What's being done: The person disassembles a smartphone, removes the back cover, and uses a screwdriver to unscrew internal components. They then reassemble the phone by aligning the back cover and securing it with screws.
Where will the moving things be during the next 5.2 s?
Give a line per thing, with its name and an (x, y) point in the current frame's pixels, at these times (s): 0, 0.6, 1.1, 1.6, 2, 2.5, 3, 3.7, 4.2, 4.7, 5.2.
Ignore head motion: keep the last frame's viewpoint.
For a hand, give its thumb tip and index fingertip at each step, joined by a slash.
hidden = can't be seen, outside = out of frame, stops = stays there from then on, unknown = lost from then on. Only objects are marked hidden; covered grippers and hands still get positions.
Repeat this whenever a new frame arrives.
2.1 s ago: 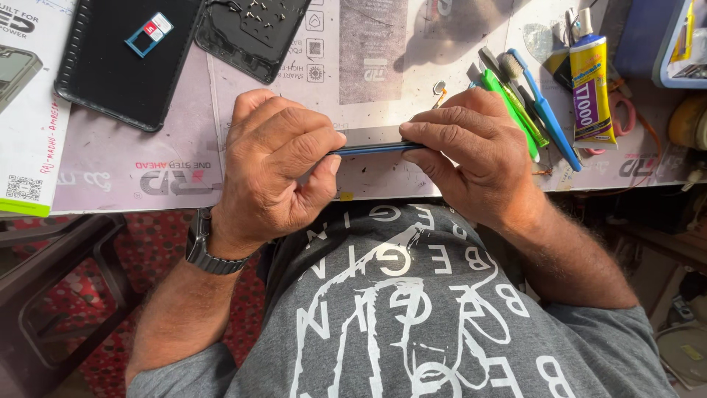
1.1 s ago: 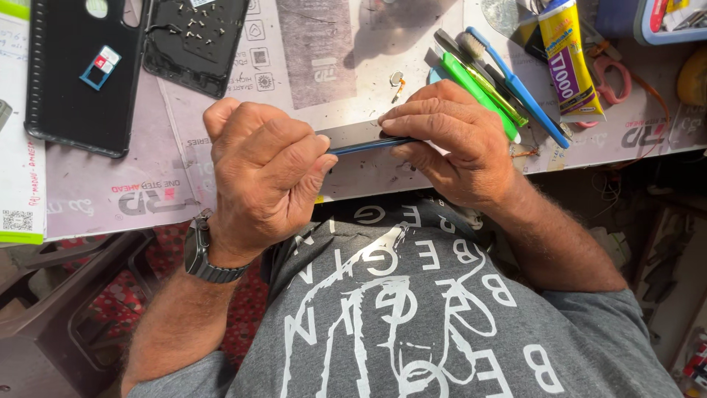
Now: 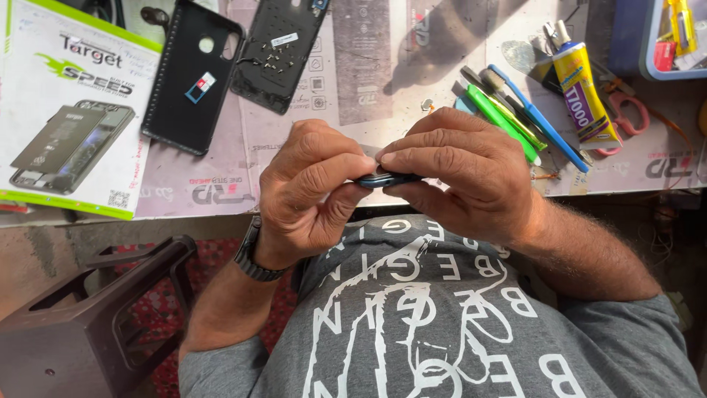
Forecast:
blue smartphone without back cover: (381, 177) (357, 181) (352, 183) (346, 180) (340, 181) (317, 172) (329, 153) (326, 158) (338, 150) (358, 148) (374, 143)
left hand: (376, 190)/(371, 163) (359, 199)/(353, 176) (353, 208)/(349, 174) (352, 204)/(343, 183) (328, 205)/(320, 176) (283, 185)/(295, 158) (311, 168)/(305, 155) (328, 168)/(320, 152) (320, 162)/(317, 153) (349, 156)/(341, 152) (360, 154)/(350, 149)
right hand: (383, 193)/(386, 160) (359, 201)/(365, 173) (361, 200)/(360, 170) (351, 202)/(354, 181) (357, 200)/(352, 167) (346, 194)/(338, 153) (362, 150)/(350, 137) (339, 165)/(326, 148) (364, 158)/(361, 137) (374, 158)/(371, 143) (397, 147)/(389, 127)

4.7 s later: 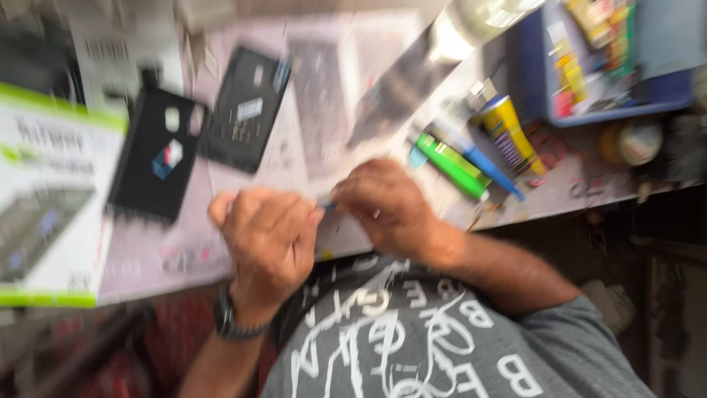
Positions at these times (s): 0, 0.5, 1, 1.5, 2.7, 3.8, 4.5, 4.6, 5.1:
blue smartphone without back cover: (326, 201) (340, 196) (313, 204) (309, 208) (322, 223) (322, 210) (400, 205) (390, 210) (396, 189)
left hand: (319, 210)/(311, 207) (329, 208)/(319, 205) (304, 223)/(283, 210) (274, 238)/(259, 223) (288, 262)/(272, 246) (301, 229)/(297, 215) (405, 224)/(396, 192) (397, 224)/(388, 190) (382, 198)/(381, 189)
right hand: (341, 209)/(337, 197) (361, 197)/(352, 180) (363, 196)/(352, 182) (365, 197)/(356, 180) (373, 194)/(363, 177) (357, 199)/(351, 171) (413, 204)/(416, 190) (416, 203)/(421, 190) (411, 187)/(414, 171)

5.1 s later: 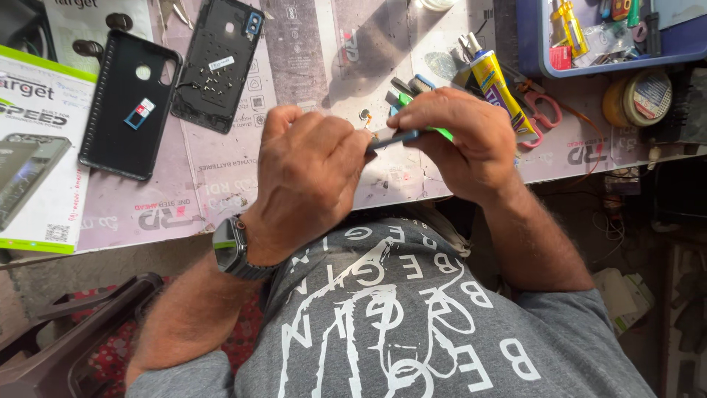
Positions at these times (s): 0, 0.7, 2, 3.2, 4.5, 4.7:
blue smartphone without back cover: (381, 140) (352, 127) (355, 145) (330, 101) (334, 132) (340, 133)
left hand: (368, 151)/(365, 141) (341, 142)/(331, 129) (348, 162)/(338, 140) (303, 84)/(301, 65) (319, 108)/(315, 75) (326, 103)/(320, 77)
right hand: (398, 139)/(400, 119) (388, 128)/(387, 104) (382, 141)/(381, 117) (371, 124)/(364, 109) (378, 113)/(390, 103) (367, 106)/(377, 97)

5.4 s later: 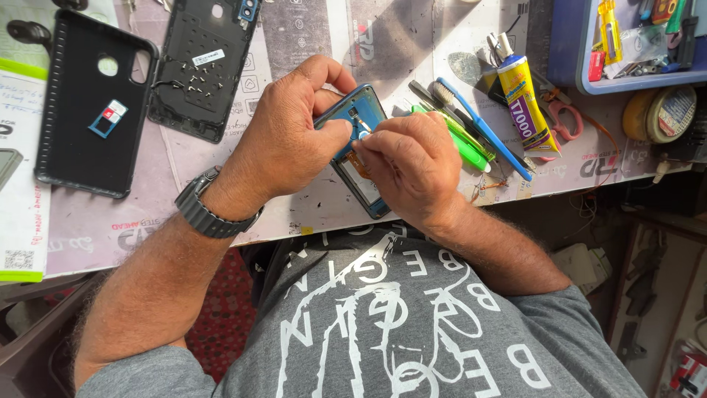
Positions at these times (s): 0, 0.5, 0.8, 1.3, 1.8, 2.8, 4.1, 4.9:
left hand: (342, 121)/(350, 95) (336, 114)/(357, 96) (339, 115)/(360, 98) (357, 112)/(360, 104) (358, 113)/(359, 105) (340, 110)/(363, 109) (353, 120)/(361, 107) (352, 119)/(358, 107)
right hand: (358, 143)/(371, 141) (355, 148)/(370, 142) (354, 149)/(367, 143) (351, 152)/(363, 144) (375, 137)/(395, 103) (366, 134)/(377, 96) (367, 135)/(366, 96) (370, 141)/(365, 96)

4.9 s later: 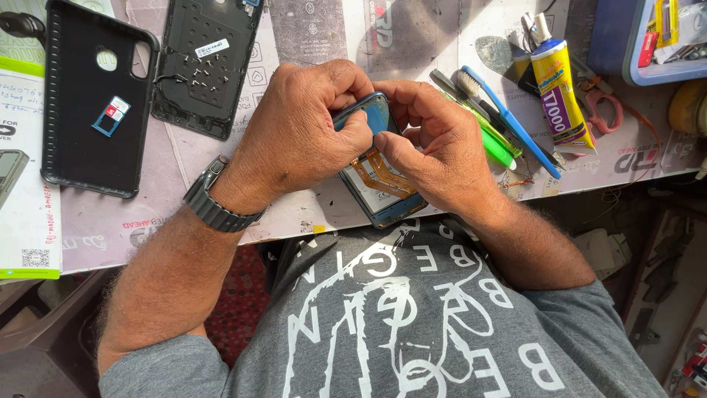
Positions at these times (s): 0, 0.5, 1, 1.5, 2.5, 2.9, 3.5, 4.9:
blue smartphone without back cover: (377, 160) (377, 158) (379, 160) (382, 160) (380, 163) (377, 165) (374, 165) (394, 145)
small round component with orange flex cable: hidden hidden hidden (372, 128) (369, 131) (368, 133) hidden (406, 92)
left hand: (359, 116)/(366, 103) (361, 113)/(368, 100) (364, 115)/(370, 102) (361, 116)/(376, 99) (365, 119)/(373, 99) (361, 117)/(373, 99) (364, 119)/(368, 106) (376, 121)/(354, 55)
right hand: (379, 140)/(374, 89) (379, 138)/(376, 88) (382, 139)/(378, 90) (383, 135)/(381, 85) (375, 142)/(376, 83) (378, 146)/(374, 85) (381, 145)/(371, 86) (420, 114)/(421, 69)

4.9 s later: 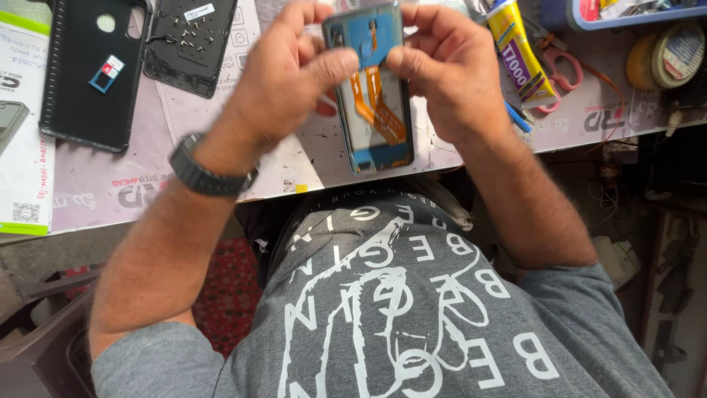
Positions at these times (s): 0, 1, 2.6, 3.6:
blue smartphone without back cover: (370, 88) (313, 84) (318, 55) (350, 70)
small round component with orange flex cable: (373, 33) hidden (336, 31) (375, 26)
left hand: (349, 59)/(330, 14) (260, 43)/(351, 49) (350, 77)/(290, 2) outside
right hand: (390, 56)/(389, 20) (387, 134)/(403, 119) (480, 86)/(499, 73) (456, 64)/(458, 45)

